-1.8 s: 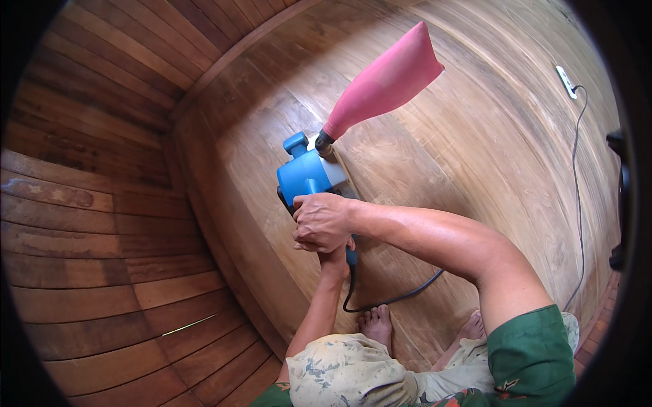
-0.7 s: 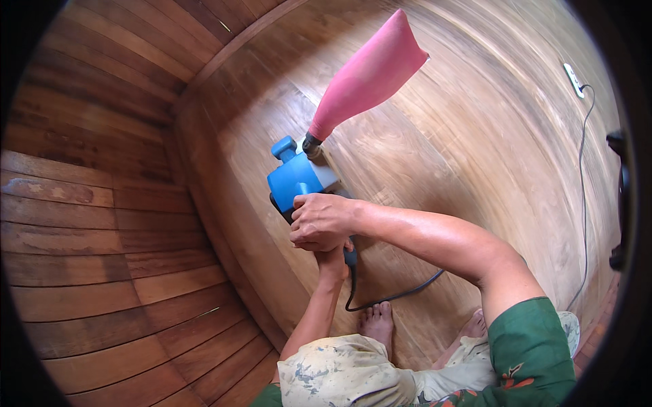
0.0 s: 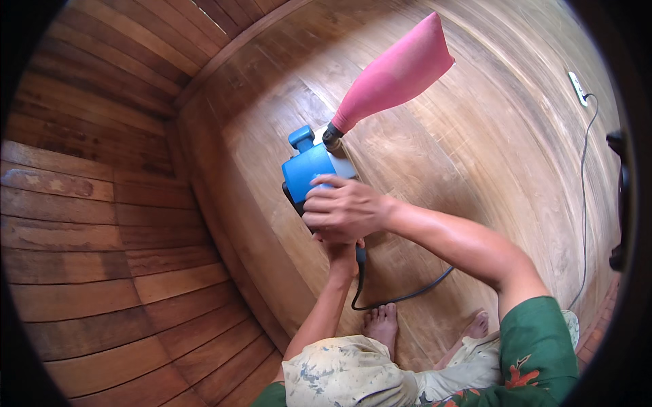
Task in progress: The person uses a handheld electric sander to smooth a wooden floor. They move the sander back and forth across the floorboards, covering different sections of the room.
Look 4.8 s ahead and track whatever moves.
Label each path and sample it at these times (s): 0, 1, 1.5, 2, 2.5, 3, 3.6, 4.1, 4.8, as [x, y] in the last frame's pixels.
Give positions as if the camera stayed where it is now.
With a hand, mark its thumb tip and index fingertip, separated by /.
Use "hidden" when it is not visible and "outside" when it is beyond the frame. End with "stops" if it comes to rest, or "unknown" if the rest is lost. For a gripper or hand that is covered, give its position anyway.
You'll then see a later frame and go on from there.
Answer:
blue belt sander with pink dust bag: [317, 175] [308, 158] [288, 161] [328, 216] [351, 242] [299, 158] [317, 187] [349, 246] [342, 238]
left hand: [358, 223]/[351, 226] [318, 171]/[317, 174] [298, 169]/[296, 176] [344, 235]/[342, 243] [372, 266]/[370, 272] [307, 169]/[305, 176] [327, 204]/[326, 213] [367, 275]/[365, 282] [355, 269]/[355, 277]
right hand: [318, 236]/[316, 221] [470, 243]/[482, 229] [467, 236]/[478, 221] [461, 231]/[472, 216] stops

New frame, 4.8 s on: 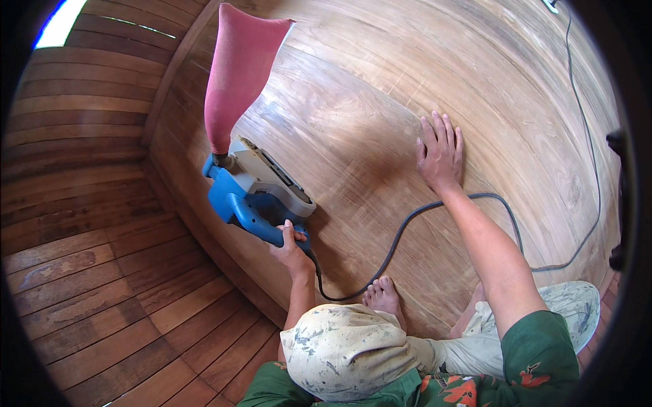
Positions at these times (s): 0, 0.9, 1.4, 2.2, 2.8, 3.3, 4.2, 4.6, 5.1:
blue belt sander with pink dust bag: [259, 191] [251, 196] [248, 196] [248, 200] [258, 194] [259, 189] [251, 177] [249, 175] [244, 171]
left hand: [287, 222]/[290, 232] [279, 226]/[280, 234] [274, 227]/[274, 235] [276, 229]/[276, 238] [287, 225]/[290, 234] [288, 217]/[292, 226] [278, 202]/[282, 213] [277, 199]/[278, 208] [270, 194]/[274, 205]

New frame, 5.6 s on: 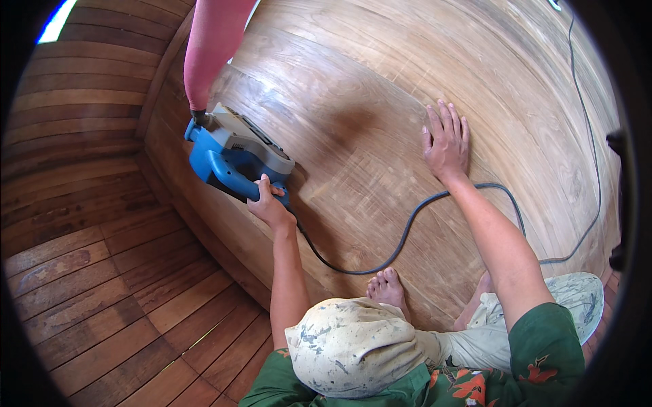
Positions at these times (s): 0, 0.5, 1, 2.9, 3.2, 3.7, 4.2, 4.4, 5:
blue belt sander with pink dust bag: [237, 153] [213, 130] [198, 121] [215, 72] [224, 69] [247, 80] [312, 137] [357, 138] [341, 99]
black power cord: [423, 203] [423, 203] [423, 203] [423, 203] [423, 203] [423, 203] [473, 193] [518, 192] [527, 110]
left hand: [264, 176]/[265, 183] [229, 145]/[231, 152] [209, 131]/[210, 136] [225, 74]/[226, 80] [236, 75]/[238, 84] [271, 91]/[271, 97] [373, 146]/[379, 159] [431, 164]/[428, 176] [397, 134]/[395, 150]
right hand: [428, 131]/[432, 106] [427, 130]/[432, 106] [429, 131]/[432, 106] [423, 126]/[427, 103] [422, 124]/[426, 99] [419, 122]/[426, 97] [505, 208]/[499, 191] [540, 200]/[541, 193] [566, 141]/[569, 135]

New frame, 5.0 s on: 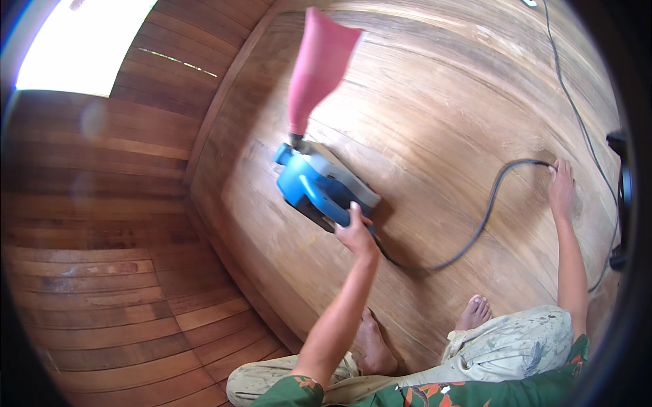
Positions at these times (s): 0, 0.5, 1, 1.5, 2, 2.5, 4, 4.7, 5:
blue belt sander with pink dust bag: [323, 188] [298, 187] [303, 195] [345, 237] [386, 282] [325, 226] [330, 227] [314, 220] [330, 228]
black power cord: [506, 167] [468, 289] stops
left hand: [354, 203]/[356, 212] [308, 191]/[309, 197] [313, 201]/[314, 207] [362, 253]/[361, 259] [416, 301]/[413, 310] [335, 241]/[335, 250] [333, 247]/[332, 259] [318, 231]/[316, 238] [332, 248]/[332, 259]
right hand: [552, 172]/[554, 164] [551, 236]/[556, 222] [547, 227]/[551, 213] [540, 220]/[544, 206] [542, 224]/[545, 211] [538, 228]/[544, 211] [499, 263]/[512, 240] stops

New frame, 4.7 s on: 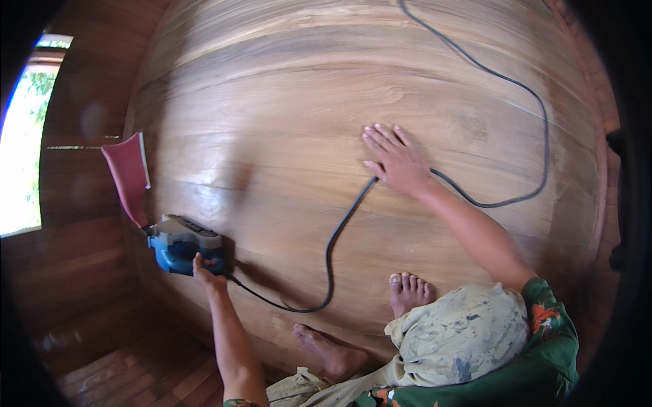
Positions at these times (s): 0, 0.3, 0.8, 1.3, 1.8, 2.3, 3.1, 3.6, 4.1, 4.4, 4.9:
blue belt sander with pink dust bag: [187, 247] [192, 249] [195, 248] [168, 224] [171, 231] [170, 219] [205, 232] [224, 238] [197, 216] [192, 213] [187, 212]
left hand: [196, 253]/[200, 259] [207, 263]/[213, 271] [218, 263]/[221, 269] [177, 231]/[180, 236] [183, 243]/[186, 250] [182, 225]/[184, 230] [237, 241]/[240, 250] [266, 246]/[269, 253] [229, 222]/[232, 230] [222, 218]/[225, 224] [213, 219]/[215, 225]
right hand: [368, 162]/[366, 132] [365, 162]/[364, 132] [348, 163]/[337, 133] [353, 165]/[342, 137] [356, 160]/[344, 130] unknown

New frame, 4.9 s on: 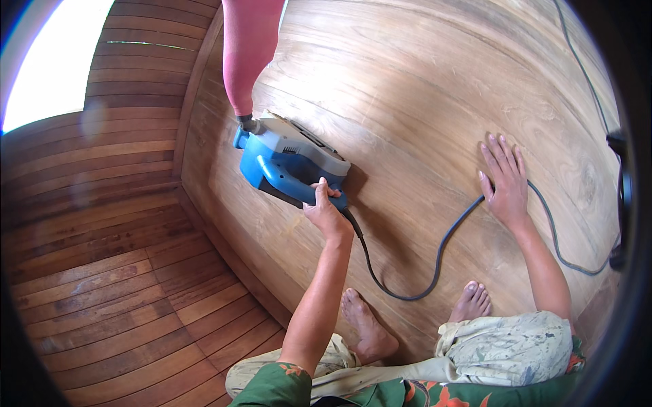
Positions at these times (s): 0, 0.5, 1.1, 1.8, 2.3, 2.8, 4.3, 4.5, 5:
blue belt sander with pink dust bag: [290, 163] [284, 171] [280, 182] [271, 205] [265, 223] [279, 223] [315, 210] stops
left hand: [322, 180]/[322, 187] [314, 186]/[313, 194] [308, 205]/[308, 214] [289, 230]/[289, 235] [280, 241]/[282, 248] [300, 240]/[302, 246] [349, 229]/[350, 238] [349, 230]/[350, 239] [345, 233]/[347, 243]

